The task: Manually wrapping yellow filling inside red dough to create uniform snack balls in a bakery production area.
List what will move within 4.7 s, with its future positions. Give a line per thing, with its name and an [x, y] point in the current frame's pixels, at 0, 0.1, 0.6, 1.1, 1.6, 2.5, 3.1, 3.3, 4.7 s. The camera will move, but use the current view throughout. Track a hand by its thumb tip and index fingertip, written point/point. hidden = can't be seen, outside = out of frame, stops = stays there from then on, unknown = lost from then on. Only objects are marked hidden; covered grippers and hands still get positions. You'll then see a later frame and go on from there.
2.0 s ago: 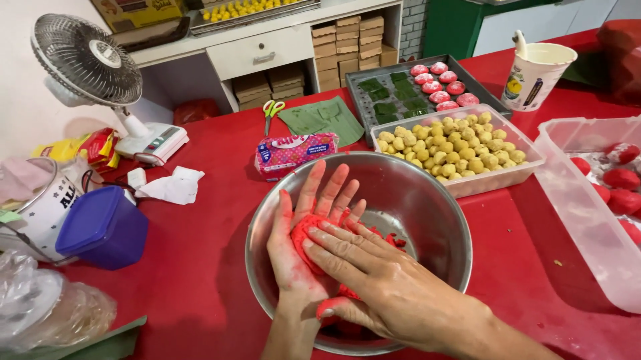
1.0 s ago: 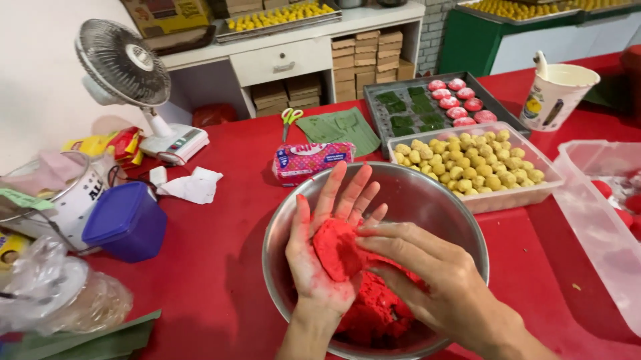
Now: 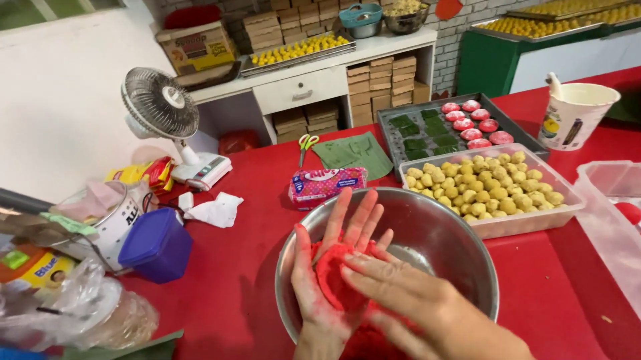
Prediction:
red dough piece: [339, 277] [326, 274] [322, 264] [335, 271] [325, 272] [311, 272] [318, 276] [321, 277] [334, 277]
left hand: [299, 226]/[350, 190] [285, 229]/[336, 190] [278, 225]/[329, 183] [292, 225]/[332, 194] [274, 231]/[316, 190] [255, 238]/[291, 190] [263, 238]/[306, 189] [263, 244]/[308, 192] [278, 242]/[319, 194]
right hand: [367, 321]/[344, 275] [343, 343]/[333, 281] [339, 354]/[316, 285] [441, 251]/[430, 223] [369, 298]/[346, 268] [390, 264]/[378, 248] [376, 282]/[362, 255] [365, 300]/[354, 283] [386, 256]/[388, 249]

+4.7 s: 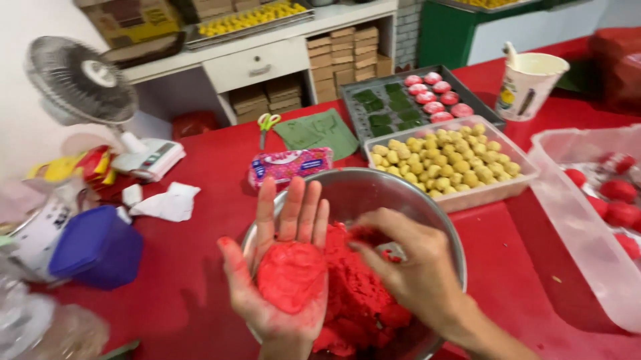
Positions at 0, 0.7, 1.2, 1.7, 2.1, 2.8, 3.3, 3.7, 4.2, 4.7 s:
red dough piece: [291, 275] [278, 274] [310, 292] [308, 298] [311, 296] [306, 307] [314, 274] [305, 265] [314, 274] [324, 284]
left hand: [222, 242]/[270, 182] [212, 236]/[258, 181] [271, 231]/[323, 186] [265, 228]/[304, 186] [245, 242]/[284, 183] [264, 234]/[294, 196] [280, 219]/[320, 190] [270, 224]/[307, 183] [248, 248]/[280, 189] [262, 242]/[293, 190]
right hand: [349, 245]/[350, 237] [356, 282]/[350, 268] [325, 303]/[306, 264] [315, 330]/[307, 297] [318, 324]/[300, 293] [320, 325]/[300, 293] [322, 291]/[315, 264] [310, 348]/[288, 282] [328, 353]/[292, 265] [329, 263]/[307, 210]

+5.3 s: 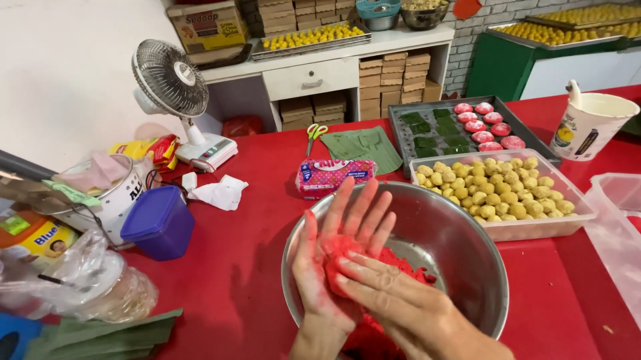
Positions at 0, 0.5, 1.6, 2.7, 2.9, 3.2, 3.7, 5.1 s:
red dough piece: [340, 265] [334, 259] [357, 262] [352, 270] [349, 267] [348, 269] [351, 269] [357, 249]
left hand: [312, 214]/[357, 181] [315, 218]/[335, 180] [339, 220]/[357, 177] [317, 220]/[361, 190] [313, 216]/[360, 182] [313, 216]/[362, 185] [319, 216]/[365, 184] [311, 214]/[356, 178]
right hand: [370, 320]/[340, 282] [363, 359]/[336, 272] [411, 336]/[371, 240] [376, 338]/[346, 283] [386, 324]/[354, 259] [389, 347]/[358, 276] [393, 340]/[357, 274] [474, 192]/[459, 183]

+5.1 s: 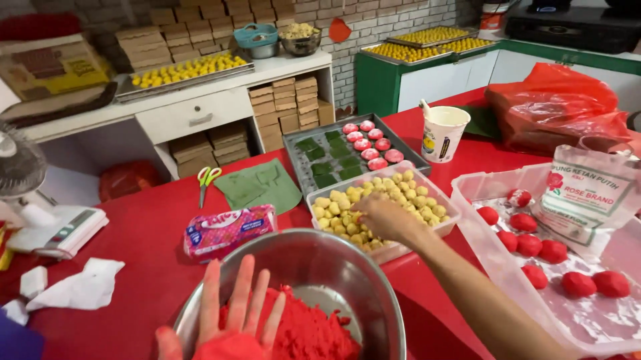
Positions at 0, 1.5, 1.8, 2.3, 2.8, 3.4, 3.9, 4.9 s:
red dough piece: [230, 350] outside outside outside outside outside outside outside
yellow filling ball: hidden [265, 283] outside outside outside outside outside outside
left hand: [164, 325]/[216, 262] [167, 332]/[209, 270] [153, 346]/[219, 275] outside/[223, 276] outside/[173, 286] outside/[183, 289] outside/[131, 303] outside/[137, 316]
right hand: [364, 216]/[350, 208] [275, 291]/[264, 266] outside outside outside outside outside/[183, 358] outside/[204, 355]

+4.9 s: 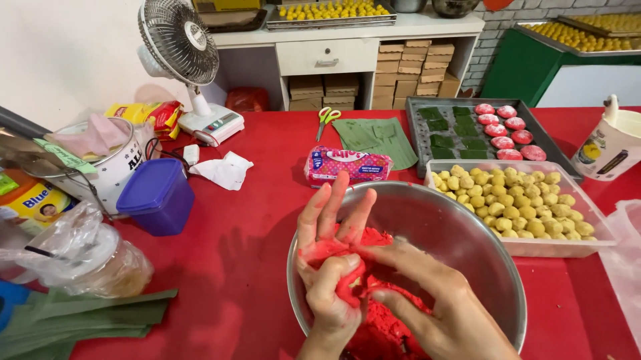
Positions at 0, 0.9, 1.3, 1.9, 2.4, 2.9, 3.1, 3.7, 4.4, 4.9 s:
red dough piece: [348, 280] [346, 277] [348, 272] [347, 275] [347, 270] [360, 269] stops
left hand: [355, 261]/[330, 192] [350, 255]/[348, 204] [350, 244]/[342, 196] [359, 255]/[348, 192] [350, 246]/[353, 209] [371, 239]/[358, 200] [375, 243]/[362, 205] [376, 235]/[369, 207] [353, 215]/[379, 197] [345, 217]/[359, 186]
right hand: [374, 295]/[362, 248] [371, 290]/[366, 262] [356, 306]/[373, 256] [369, 301]/[365, 269] [361, 290]/[365, 264] [371, 298]/[378, 266] [373, 292]/[385, 270] [378, 288]/[374, 272] [374, 319]/[361, 271] [366, 278]/[358, 242]

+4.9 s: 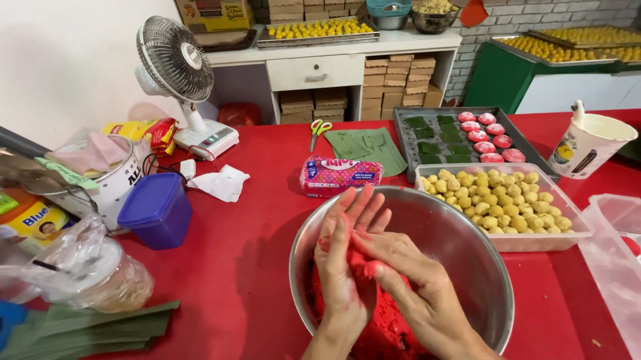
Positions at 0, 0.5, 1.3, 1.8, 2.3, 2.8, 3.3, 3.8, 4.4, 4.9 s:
red dough piece: [361, 264] [361, 267] [362, 272] [358, 281] [359, 272] [370, 281] [371, 269] [385, 280] [396, 252] [399, 256]
left hand: [342, 217]/[354, 189] [340, 219]/[353, 185] [337, 241]/[369, 185] [317, 217]/[351, 198] [323, 217]/[363, 182] [329, 221]/[375, 182] [349, 228]/[387, 196] [375, 241]/[357, 187] [384, 226]/[407, 214] [386, 233]/[402, 216]
right hand: [364, 272]/[355, 240] [371, 266]/[353, 240] [371, 299]/[357, 250] [366, 303]/[350, 259] [363, 303]/[357, 237] [366, 308]/[359, 265] [379, 298]/[380, 247] [382, 299]/[382, 259] [402, 277]/[406, 223] [423, 273]/[405, 224]

